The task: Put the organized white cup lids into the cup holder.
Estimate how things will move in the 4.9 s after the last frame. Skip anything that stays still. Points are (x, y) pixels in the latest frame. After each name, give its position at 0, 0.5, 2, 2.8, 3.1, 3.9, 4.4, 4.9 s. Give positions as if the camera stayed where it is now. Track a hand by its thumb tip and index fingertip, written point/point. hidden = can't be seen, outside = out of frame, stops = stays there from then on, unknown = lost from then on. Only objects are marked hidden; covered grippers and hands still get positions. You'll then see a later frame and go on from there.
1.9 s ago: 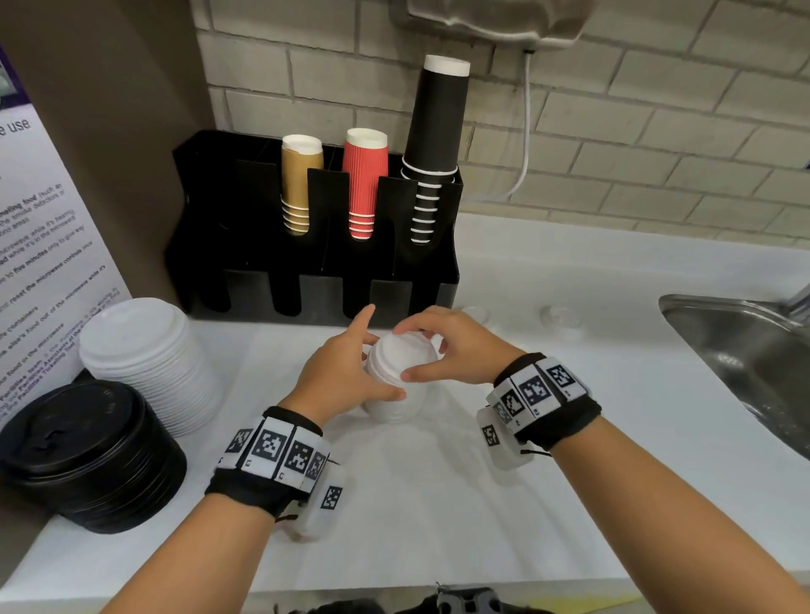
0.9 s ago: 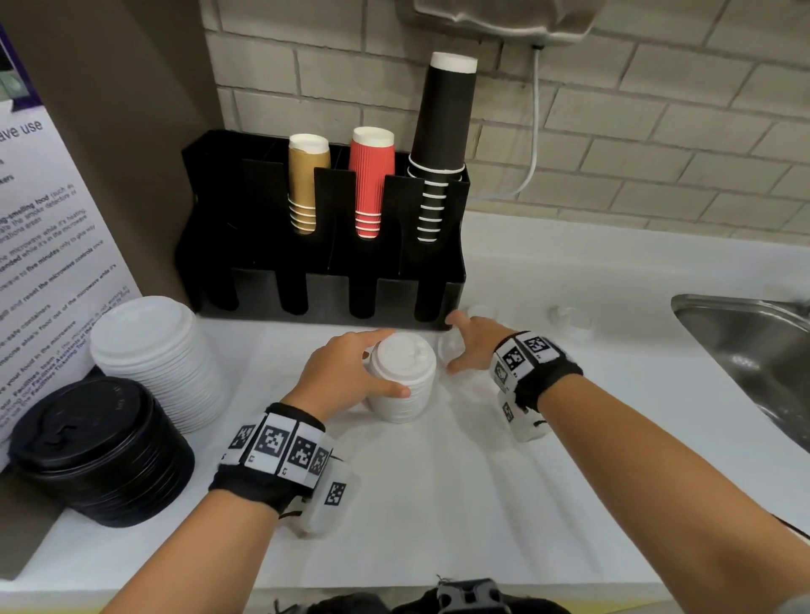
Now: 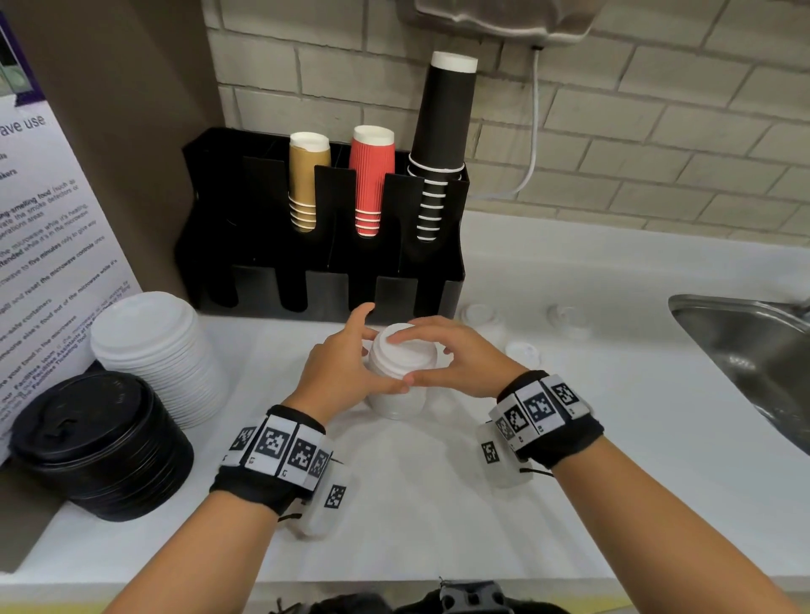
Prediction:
stack of small white lids: (399, 390) (400, 381) (414, 384) (421, 375) (422, 376) (417, 380) (423, 374) (423, 373)
small white lid: (523, 354) hidden hidden (509, 358) (474, 325) (423, 340) stops
left hand: (410, 386)/(372, 304) (405, 384)/(402, 331) (429, 386)/(404, 321) (433, 376)/(426, 331) (435, 377)/(425, 327) (433, 383)/(410, 323) (433, 374)/(426, 327) (432, 375)/(427, 329)
right hand: (403, 379)/(390, 338) (429, 348)/(418, 319) (413, 365)/(402, 322) (501, 373)/(520, 358) (470, 327)/(475, 304) (413, 365)/(406, 320) (475, 294)/(479, 291) (472, 321)/(478, 298)

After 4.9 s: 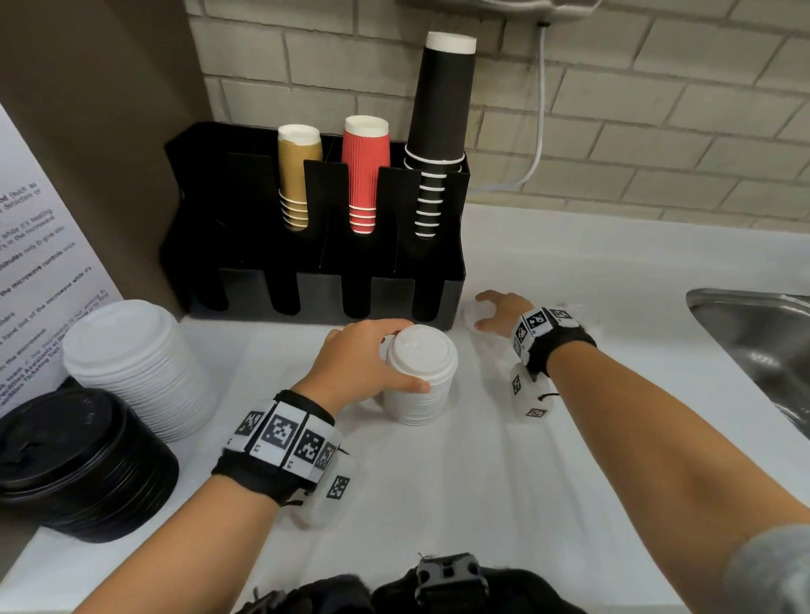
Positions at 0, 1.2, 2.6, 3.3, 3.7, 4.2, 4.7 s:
small white lid: (480, 314) (421, 350) (422, 347) hidden hidden hidden hidden
small white lid: hidden hidden (471, 261) (429, 341) stops
small white lid: (580, 321) (580, 321) (580, 321) (580, 321) (580, 321) (580, 321) (555, 305)
left hand: (428, 385)/(423, 334) (429, 392)/(418, 330) (426, 385)/(430, 332) (429, 381)/(411, 315) (431, 381)/(402, 305) (428, 383)/(425, 319) (428, 384)/(426, 322)
right hand: (474, 322)/(481, 296) (416, 378)/(402, 329) (506, 260)/(498, 227) (432, 355)/(424, 322) (422, 363)/(407, 325) (429, 370)/(417, 334) (552, 311)/(578, 296)

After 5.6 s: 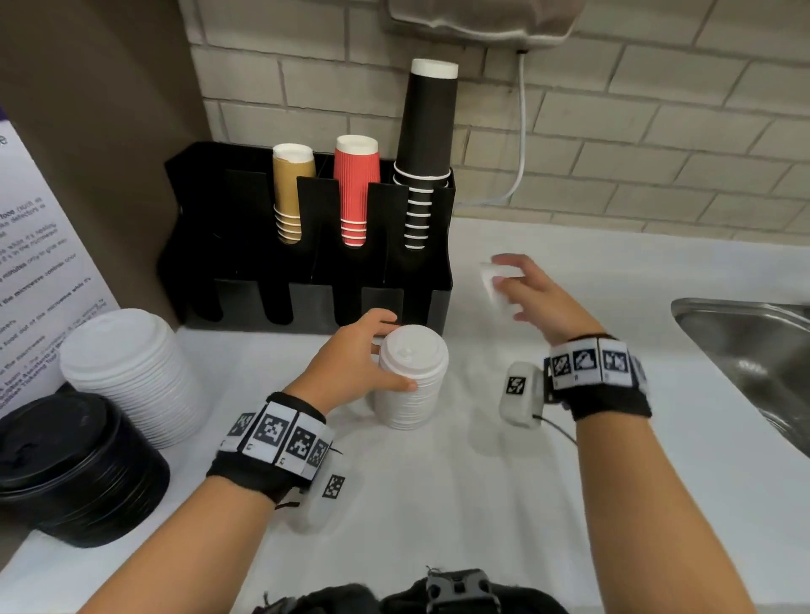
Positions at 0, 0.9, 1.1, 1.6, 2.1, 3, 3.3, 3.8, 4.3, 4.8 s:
stack of small white lids: (410, 380) (399, 385) (412, 379) (473, 363) (472, 364) hidden hidden (423, 371) stops
small white lid: (496, 286) (409, 345) (422, 338) (488, 323) (481, 322) hidden hidden hidden hidden hidden
bunch of small white lids: hidden hidden hidden hidden hidden (334, 304) (292, 319) (256, 303) (247, 240) (257, 275)
left hand: (415, 388)/(399, 318) (401, 353)/(409, 339) (400, 334)/(410, 354) (459, 325)/(454, 337) (345, 342)/(358, 342) (316, 284)/(353, 282) (277, 297)/(325, 294) (238, 287)/(289, 286) (240, 299)/(249, 294) (255, 322)/(273, 318)
right hand: (494, 279)/(489, 262) (394, 363)/(388, 330) (410, 356)/(404, 320) (475, 339)/(469, 296) (471, 361)/(457, 301) (332, 340)/(319, 273) (302, 355)/(274, 287) (271, 340)/(260, 275) (264, 272)/(266, 222) (278, 307)/(274, 286)

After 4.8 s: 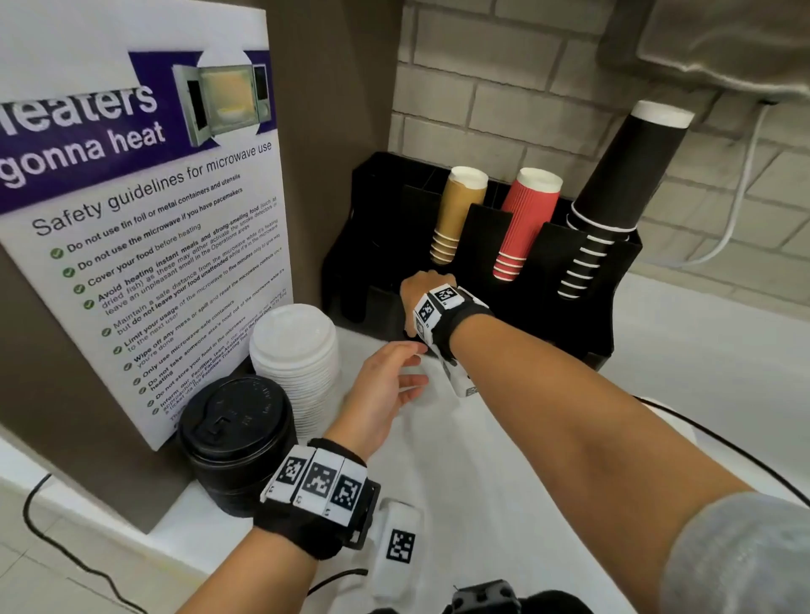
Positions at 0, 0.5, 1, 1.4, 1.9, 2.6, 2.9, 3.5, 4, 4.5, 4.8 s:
bunch of small white lids: (421, 298) (418, 329) stops
bunch of small white lids: hidden hidden hidden (656, 428) (609, 380) (509, 375) (507, 374) (479, 358) (432, 268) (412, 313) (414, 316)
left hand: (409, 343)/(426, 344) (403, 352)/(421, 352) (421, 354)/(434, 358) (440, 366)/(454, 369) (514, 391)/(503, 341) (517, 397)/(488, 314) (502, 383)/(491, 325) (472, 364)/(464, 320) (429, 356)/(441, 354) (425, 366)/(437, 365) (421, 363)/(434, 361)
right hand: (415, 325)/(415, 302) (415, 314)/(421, 303) (622, 386)/(640, 362) (612, 443)/(649, 390) (574, 389)/(604, 332) (511, 375)/(506, 324) (515, 384)/(501, 325) (466, 382)/(466, 321) (427, 295)/(437, 248) (419, 328)/(413, 286) (421, 332)/(416, 292)

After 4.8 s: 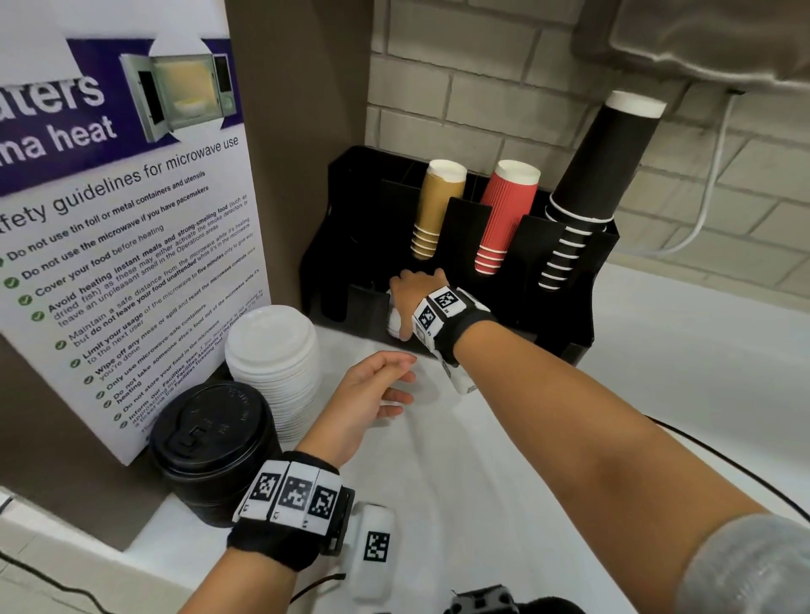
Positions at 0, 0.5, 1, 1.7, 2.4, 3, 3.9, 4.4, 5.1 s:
bunch of small white lids: hidden hidden (609, 423) (541, 369) (516, 369) (469, 297) (397, 285) (398, 289) hidden
left hand: (404, 361)/(417, 359) (407, 363)/(423, 361) (432, 377)/(447, 377) (549, 427)/(512, 326) (532, 419)/(501, 326) (470, 371)/(427, 304) (411, 374)/(420, 361) (402, 381)/(414, 369) (402, 371)/(411, 360)
right hand: (404, 328)/(398, 288) (485, 293)/(486, 267) (579, 446)/(599, 382) (511, 388)/(523, 330) (513, 393)/(508, 333) (453, 311)/(470, 262) (402, 311)/(401, 268) (401, 301)/(398, 270) (396, 306)/(397, 277)

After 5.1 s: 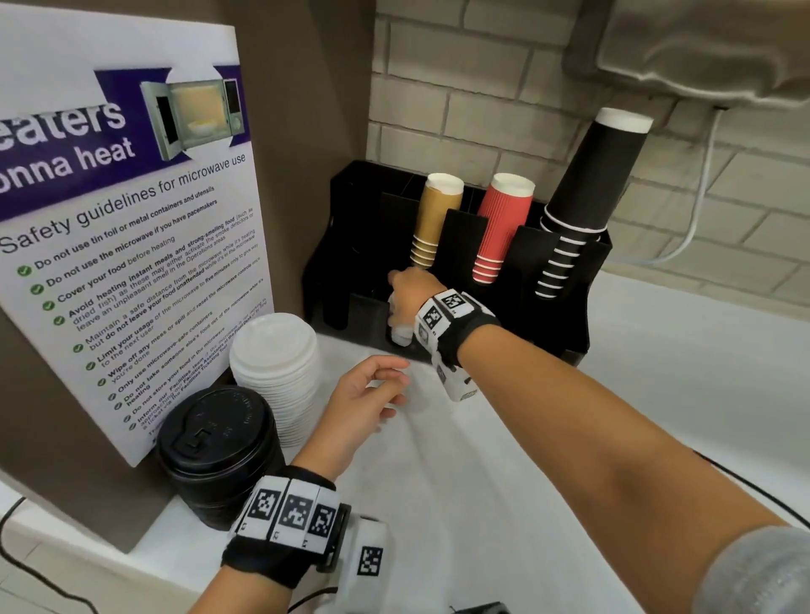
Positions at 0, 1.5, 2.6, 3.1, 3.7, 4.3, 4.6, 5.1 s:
bunch of small white lids: hidden (530, 389) (404, 285) (398, 297) (413, 293) stops
bunch of small white lids: hidden hidden hidden hidden hidden (591, 438) (598, 431) (491, 382)
left hand: (401, 376)/(410, 366) (542, 433)/(516, 346) (415, 375)/(422, 365) (405, 376)/(416, 367) (402, 373)/(410, 363) (441, 391)/(450, 382) (448, 397)/(458, 388) (514, 430)/(484, 348)
right hand: (395, 315)/(397, 286) (515, 412)/(521, 353) (407, 304)/(399, 267) (404, 318)/(401, 284) (408, 291)/(425, 279) (570, 470)/(583, 410) (579, 457)/(587, 403) (480, 406)/(483, 351)

